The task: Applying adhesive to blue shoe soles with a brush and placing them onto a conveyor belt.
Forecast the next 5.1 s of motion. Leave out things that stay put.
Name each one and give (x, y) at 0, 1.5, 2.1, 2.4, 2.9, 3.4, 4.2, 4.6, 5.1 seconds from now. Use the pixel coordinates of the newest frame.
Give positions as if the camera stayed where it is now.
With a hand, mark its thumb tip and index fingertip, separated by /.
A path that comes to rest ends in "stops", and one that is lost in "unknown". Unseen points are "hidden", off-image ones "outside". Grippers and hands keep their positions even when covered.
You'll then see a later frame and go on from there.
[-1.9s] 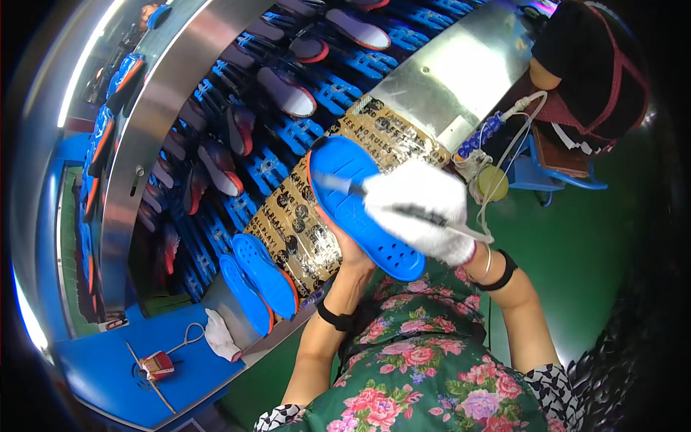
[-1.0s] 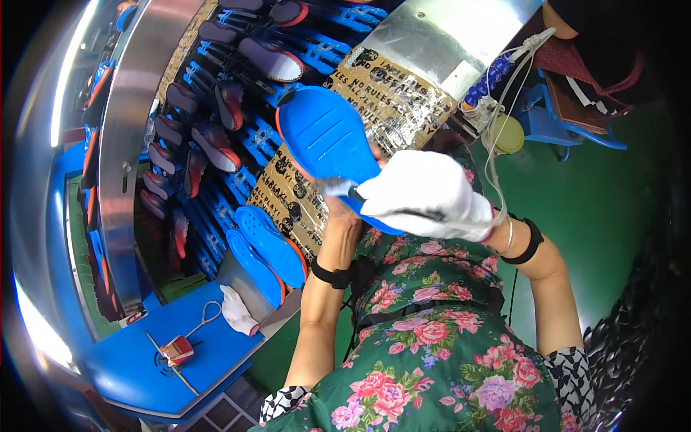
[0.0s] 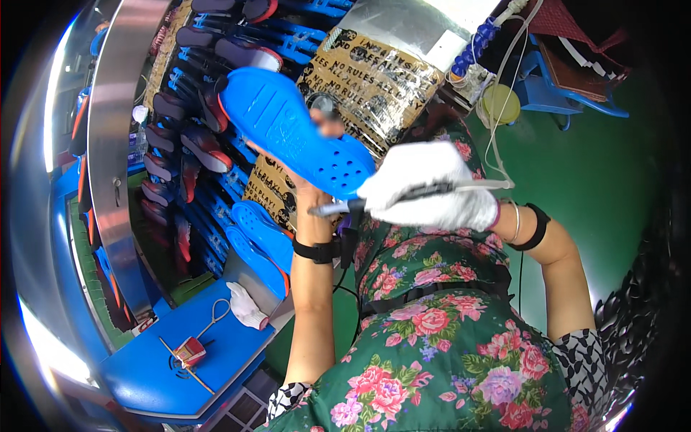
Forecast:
glue brush with feed tube: (365, 203) (397, 133) (319, 117) (311, 142) (339, 158) (342, 178) (371, 179) (366, 190) (368, 233)
blue shoe sole with orange trim: (294, 135) (348, 177) (343, 154) (342, 147) (327, 142) (301, 133) (308, 124) (319, 114) (332, 118)
left hand: (245, 151)/(299, 109) (317, 179)/(357, 156) (309, 172)/(369, 131) (329, 173)/(362, 138) (299, 168)/(343, 123) (278, 157)/(338, 103) (268, 151)/(338, 100) (277, 137)/(352, 100) (284, 136)/(359, 103)
right hand: (384, 217)/(377, 203) (409, 129)/(404, 117) (346, 129)/(339, 112) (349, 181)/(316, 174) (361, 172)/(357, 162) (363, 201)/(348, 194) (390, 191)/(382, 181) (397, 210)/(378, 207) (403, 241)/(384, 242)

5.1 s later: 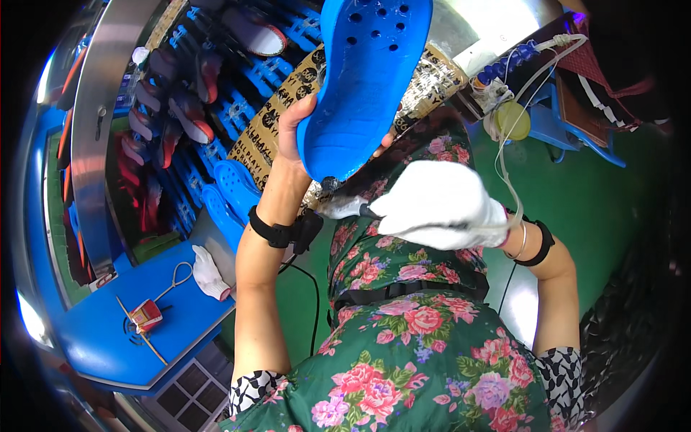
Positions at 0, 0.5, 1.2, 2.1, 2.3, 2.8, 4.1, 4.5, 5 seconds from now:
glue brush with feed tube: (369, 211) (402, 55) (397, 91) (416, 88) (418, 82) (410, 89) (360, 89) (302, 119) (296, 153)
blue shoe sole with orange trim: hidden hidden hidden hidden hidden hidden (347, 149) (340, 146) (330, 156)
left hand: (302, 91)/(381, 81) (318, 95)/(380, 89) unknown
right hand: (402, 226)/(387, 222) (422, 81)/(418, 67) (414, 91)/(411, 79) (427, 91)/(425, 80) (429, 86)/(428, 76) (421, 98)/(419, 86) (380, 95)/(373, 71) (322, 129)/(315, 109) (322, 177)/(306, 166)

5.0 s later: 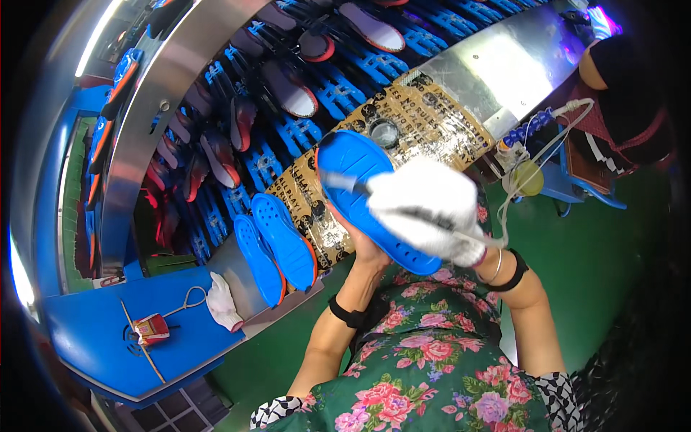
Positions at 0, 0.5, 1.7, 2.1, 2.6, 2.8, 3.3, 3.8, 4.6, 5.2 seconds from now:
glue brush with feed tube: (367, 189) (369, 198) (401, 221) (405, 225) (398, 256) (406, 238) (438, 181) (425, 185) (403, 176) (415, 181)
blue shoe sole with orange trim: (365, 202) (354, 190) (332, 178) (334, 170) (369, 172) (377, 172) (354, 185) (389, 200) (375, 188) (356, 163)
left hand: (322, 207)/(364, 167) (315, 204)/(365, 176) (283, 186)/(360, 165) (280, 171)/(347, 140) (317, 144)/(396, 154) (328, 137)/(399, 151) (319, 184)/(347, 163) (352, 214)/(411, 188) (359, 197)/(398, 175) (327, 170)/(394, 139)
right hand: (385, 213)/(377, 201) (388, 231)/(380, 221) (417, 248)/(416, 239) (421, 246)/(419, 240) (419, 277)/(412, 277) (424, 255)/(420, 252) (452, 183)/(445, 171) (440, 197)/(438, 176) (422, 219)/(415, 203) (423, 211)/(424, 197)

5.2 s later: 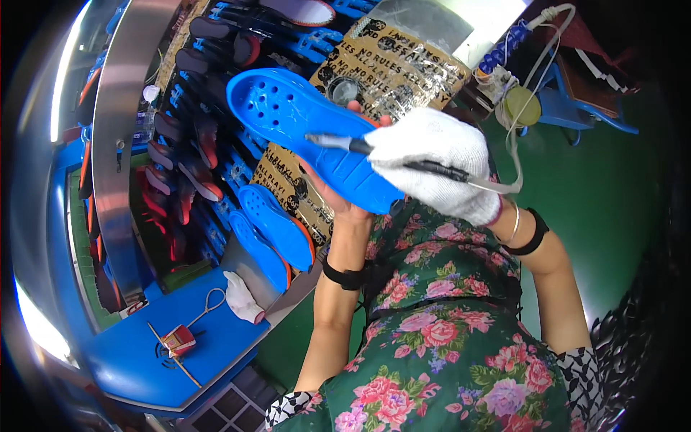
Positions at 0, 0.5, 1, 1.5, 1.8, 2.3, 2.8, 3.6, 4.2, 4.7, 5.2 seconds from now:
glue brush with feed tube: (365, 147) (363, 216) (366, 201) (375, 244) (370, 233) (378, 80) (450, 70) (408, 100) (408, 99) (420, 86) (412, 70)
blue shoe sole with orange trim: (315, 140) (310, 141) (317, 129) (331, 139) (337, 125) (353, 115) (130, 134) (99, 50) hidden hidden hidden
left hand: (286, 157)/(349, 104) (279, 156)/(337, 107) (272, 154)/(345, 104) (276, 154)/(366, 119) (285, 136)/(358, 107) (314, 125)/(369, 98) (121, 231)/(154, 84) (124, 38)/(67, 91) unknown
right hand: (385, 178)/(378, 163) (387, 231)/(377, 223) (395, 219)/(385, 211) (405, 253)/(388, 250) (400, 241)/(388, 240) (406, 95)/(393, 82) (470, 81)/(473, 70) (419, 98)/(416, 86) (421, 98)/(416, 89) (432, 92)/(428, 81) (425, 76)/(422, 68)

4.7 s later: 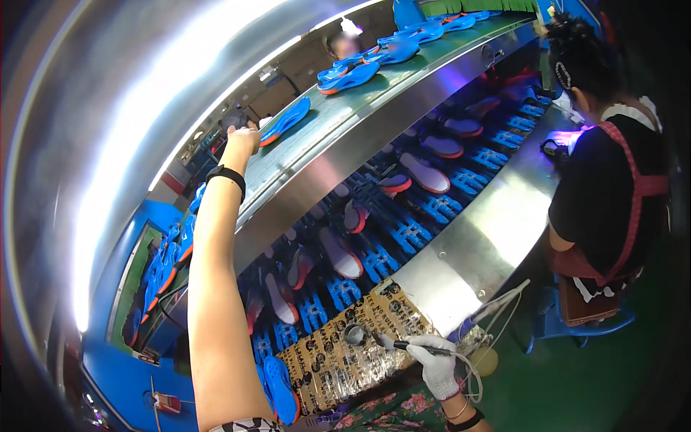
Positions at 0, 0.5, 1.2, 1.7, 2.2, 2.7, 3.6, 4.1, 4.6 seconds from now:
glue brush with feed tube: (404, 345) (401, 335) (377, 348) (358, 343) (320, 373) (313, 374) (302, 389) (312, 386) (315, 406)
blue shoe sole with orange trim: (285, 121) (293, 124) (201, 241) (345, 396) (360, 410) (334, 384) (329, 381) (328, 383) (313, 379)
left hand: (243, 146)/(251, 136) (262, 164)/(271, 155) (176, 238)/(156, 218) (323, 357)/(330, 349) (330, 382)/(368, 383) (297, 368)/(328, 354) (300, 378)/(337, 363) (298, 370)/(338, 362) (284, 367)/(331, 363)
right hand: (410, 349)/(411, 342) (407, 340)/(408, 334) (383, 347)/(381, 341) (368, 343)/(367, 335) (331, 378)/(327, 370) (322, 383)/(319, 372) (315, 405)/(307, 397) (325, 405)/(316, 399) (327, 416)/(322, 409)

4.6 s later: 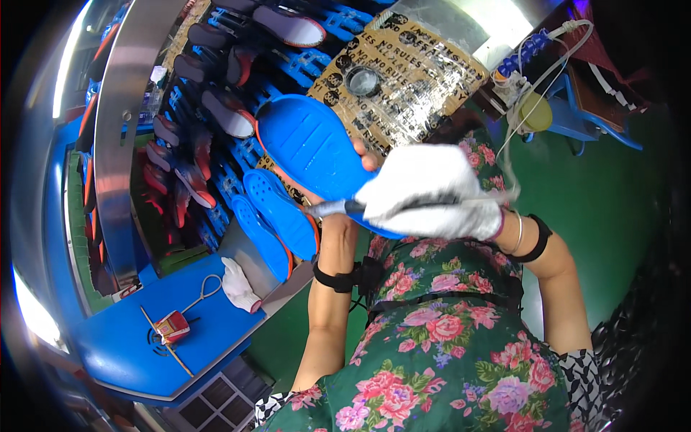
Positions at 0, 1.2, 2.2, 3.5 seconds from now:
glue brush with feed tube: (356, 206) (378, 209) (419, 142) (362, 97)
blue shoe sole with orange trim: (327, 164) (314, 149) (334, 111) (375, 149)
left hand: (270, 171)/(342, 131) (248, 154)/(316, 110) (295, 100)/(345, 78) (346, 167)/(396, 137)
right hand: (383, 217)/(374, 205) (399, 232)/(390, 227) (439, 149)/(434, 129) (398, 142)/(377, 122)

